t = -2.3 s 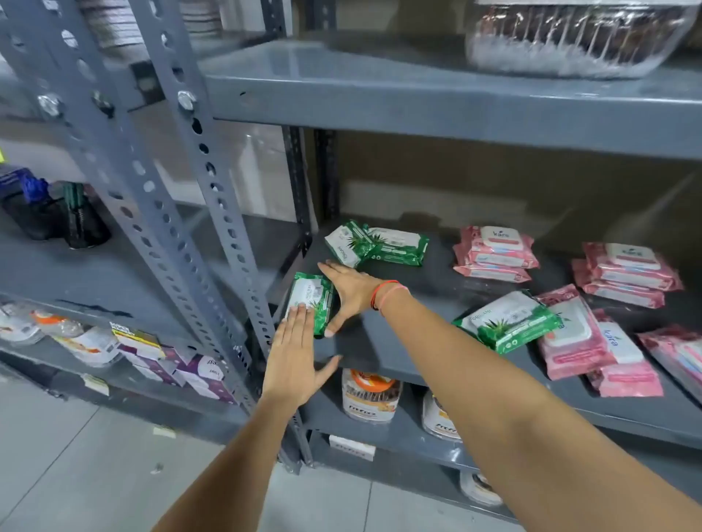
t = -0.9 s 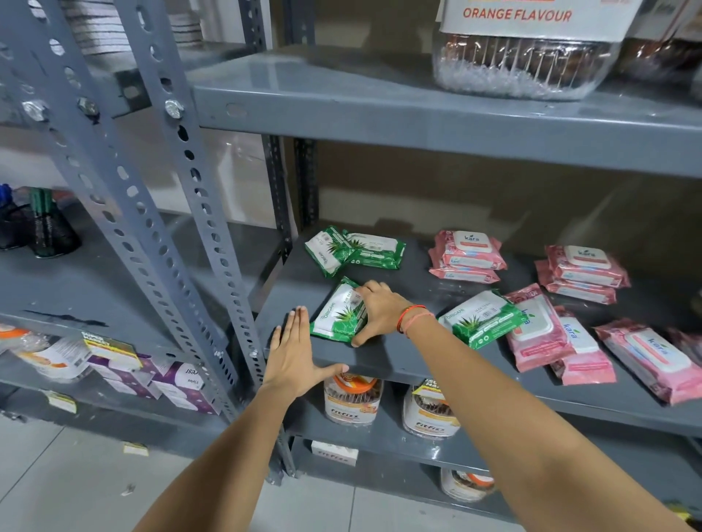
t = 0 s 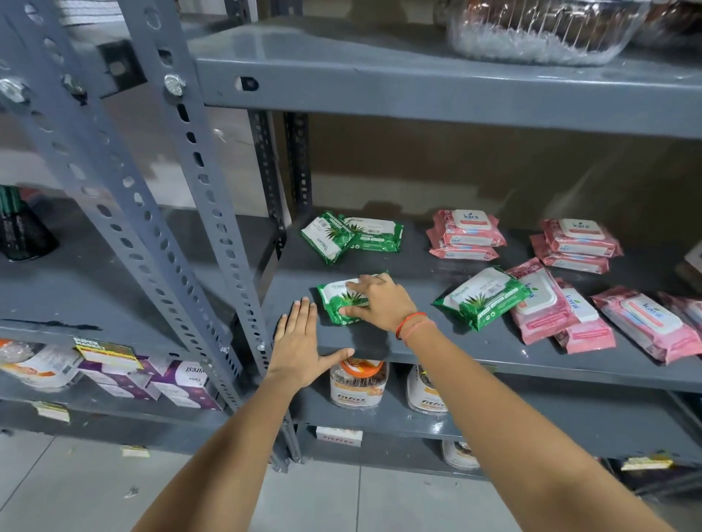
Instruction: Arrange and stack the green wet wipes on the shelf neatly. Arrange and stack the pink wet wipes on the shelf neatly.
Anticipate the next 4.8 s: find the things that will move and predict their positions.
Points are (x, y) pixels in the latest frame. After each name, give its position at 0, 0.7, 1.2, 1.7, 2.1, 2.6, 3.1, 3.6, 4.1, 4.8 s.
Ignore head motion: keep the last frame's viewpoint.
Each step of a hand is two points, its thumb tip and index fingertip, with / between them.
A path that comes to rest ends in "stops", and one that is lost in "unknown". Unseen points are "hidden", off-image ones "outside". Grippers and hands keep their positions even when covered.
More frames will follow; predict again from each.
green wet wipes pack: (351, 299) (360, 301) (364, 312) stops
green wet wipes pack: (483, 297) (483, 297) (483, 297) (477, 303) (451, 289) (387, 290) (376, 291) (361, 290) stops
left hand: (352, 349)/(309, 299) (350, 348)/(307, 301) (353, 350)/(308, 303) (351, 349)/(309, 304) (352, 349)/(309, 303) (352, 350)/(307, 304) (351, 349)/(308, 303) (352, 350)/(307, 303) (418, 359)/(384, 306) (462, 377)/(441, 322)
right hand: (342, 309)/(349, 282) (339, 304)/(358, 284) (446, 330)/(438, 267) (501, 317)/(455, 278) (452, 309)/(436, 267) (384, 314)/(371, 261) (371, 306)/(367, 265) (349, 305)/(352, 264) (418, 276)/(427, 253) (486, 295)/(536, 279)

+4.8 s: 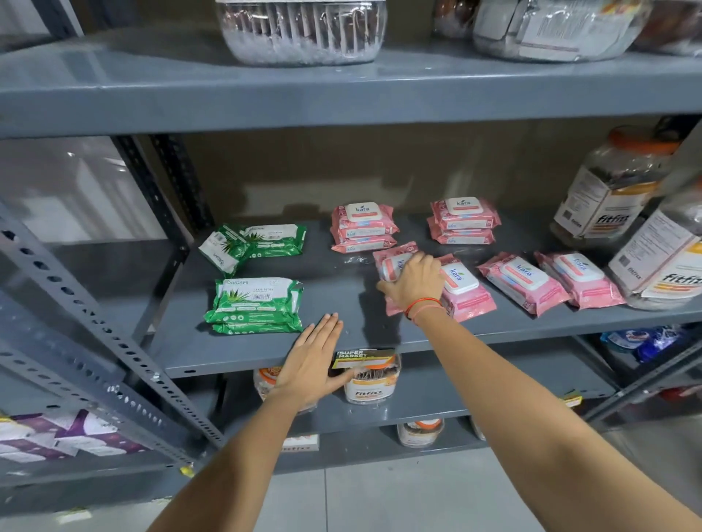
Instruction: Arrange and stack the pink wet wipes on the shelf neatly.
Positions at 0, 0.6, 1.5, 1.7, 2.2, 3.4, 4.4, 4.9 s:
pink wet wipes pack: (399, 274) (380, 295) (381, 299) (386, 310) stops
pink wet wipes pack: (463, 287) (463, 287) (463, 287) (463, 287) (441, 273) (382, 286) stops
left hand: (358, 366)/(339, 316) (348, 347)/(339, 314) (347, 347)/(338, 316) (346, 346)/(338, 315) (348, 347)/(338, 315) (348, 349)/(338, 317) (467, 328)/(461, 290) (466, 338)/(461, 304)
right hand: (378, 282)/(421, 259) (362, 296)/(393, 279) (383, 317)/(365, 277) (386, 277)/(400, 245) (419, 276)/(451, 265) (390, 300)/(371, 263) (476, 281)/(486, 251) (498, 288)/(526, 268)

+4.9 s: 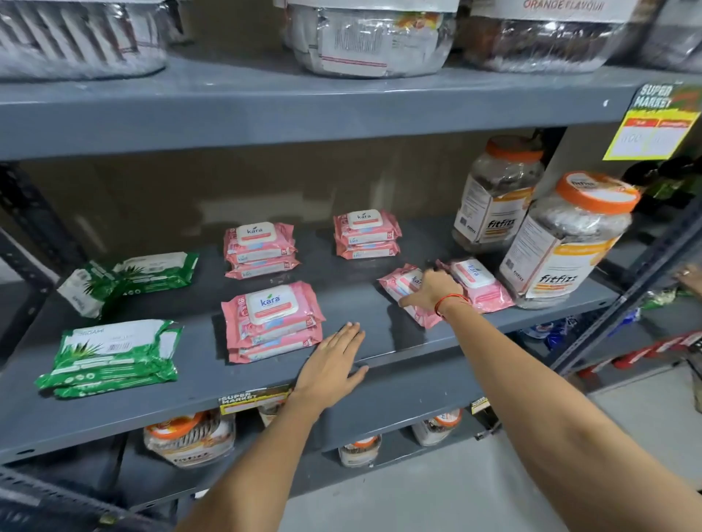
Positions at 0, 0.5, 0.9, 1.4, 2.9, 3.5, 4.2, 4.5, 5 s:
pink wet wipes pack: (415, 294) (403, 300) (395, 305) (393, 303) (394, 311) (394, 311) (400, 312) stops
pink wet wipes pack: (477, 283) (477, 283) (477, 283) (477, 283) (408, 275) (399, 285) (399, 284) (399, 282) (404, 283)
left hand: (366, 360)/(361, 323) (367, 361)/(361, 324) (366, 361)/(361, 326) (367, 361)/(362, 325) (368, 362)/(361, 325) (368, 361)/(361, 325) (388, 333)/(373, 286) (391, 318)/(382, 279) (391, 317)/(379, 275)
right hand: (398, 302)/(425, 278) (384, 296)/(416, 277) (400, 318)/(401, 287) (417, 315)/(387, 277) (398, 288)/(427, 261) (418, 303)/(391, 263) (418, 328)/(420, 259) (414, 315)/(417, 263) (407, 315)/(425, 258)

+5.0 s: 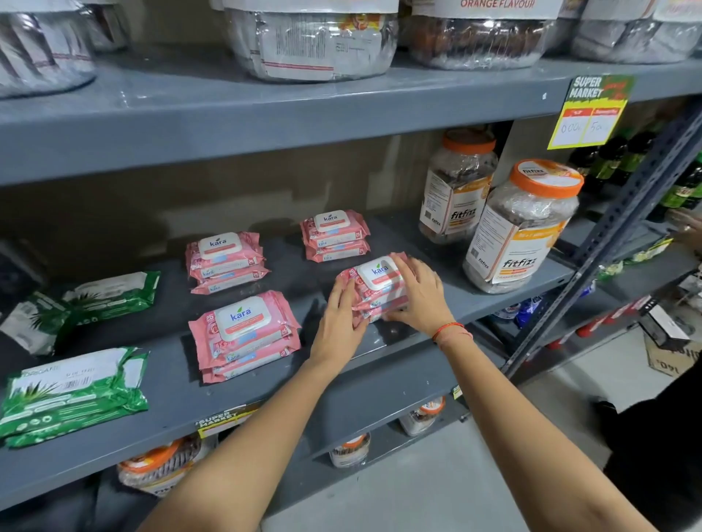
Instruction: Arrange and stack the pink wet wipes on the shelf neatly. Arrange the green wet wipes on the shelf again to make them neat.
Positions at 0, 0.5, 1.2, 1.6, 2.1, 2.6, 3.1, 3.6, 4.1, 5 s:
green wet wipes pack: (77, 424) (77, 424) (77, 424) (77, 424) (82, 415) (79, 411) (62, 417) stops
green wet wipes pack: (36, 322) (36, 322) (36, 322) (36, 322) (36, 322) (36, 322) (36, 322) (29, 325) (33, 320) (87, 290)
left hand: (366, 317)/(350, 276) (252, 359)/(218, 312) (247, 361)/(219, 313) (216, 363)/(188, 315) (80, 422)/(29, 382) (79, 414)/(28, 377) (37, 451)/outside (33, 450)/(14, 449) (37, 455)/(21, 449) (24, 451)/(19, 452)
right hand: (381, 313)/(394, 255) (268, 362)/(270, 289) (248, 358)/(265, 297) (222, 361)/(248, 298) (104, 425)/(113, 344) (100, 412)/(111, 340) (45, 340)/(78, 297) (16, 341)/(38, 294) (15, 355)/(52, 301) (115, 323)/(75, 285)

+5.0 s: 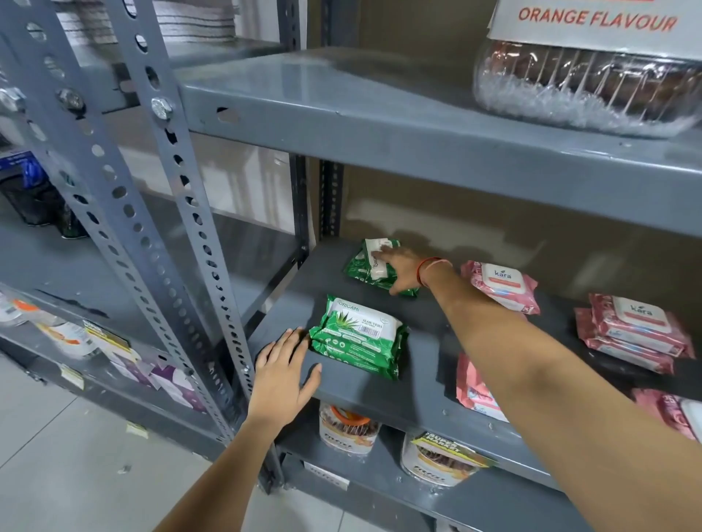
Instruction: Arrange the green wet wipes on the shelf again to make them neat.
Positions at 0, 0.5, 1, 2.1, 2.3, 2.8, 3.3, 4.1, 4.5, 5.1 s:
left hand: (316, 358)/(302, 351) (315, 363)/(302, 348) (315, 363)/(302, 347) (313, 364)/(303, 349) (313, 366)/(304, 351) (314, 363)/(302, 350) (318, 369)/(301, 344) (378, 414)/(354, 363) (446, 449)/(432, 392) (451, 450)/(431, 396)
right hand: (389, 296)/(377, 251) (393, 296)/(379, 256) (373, 273)/(391, 251) (363, 281)/(378, 242) (364, 281)/(379, 245) (359, 276)/(380, 244) (339, 362)/(352, 310) (383, 366)/(408, 313) (461, 393)/(503, 351) (467, 397)/(507, 350)

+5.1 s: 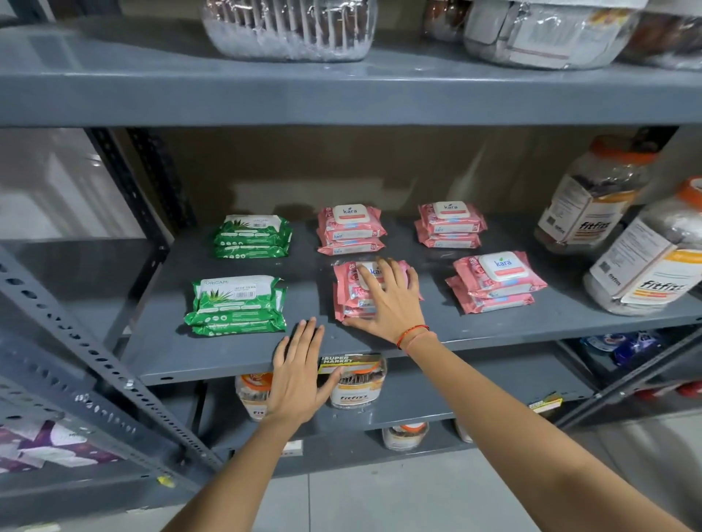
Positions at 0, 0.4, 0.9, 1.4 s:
left hand: (342, 361)/(319, 330) (427, 380)/(414, 336) (440, 365)/(432, 326) (438, 373)/(432, 328)
right hand: (344, 316)/(364, 269) (439, 285)/(467, 251) (465, 314)/(488, 262) (466, 310)/(487, 260)

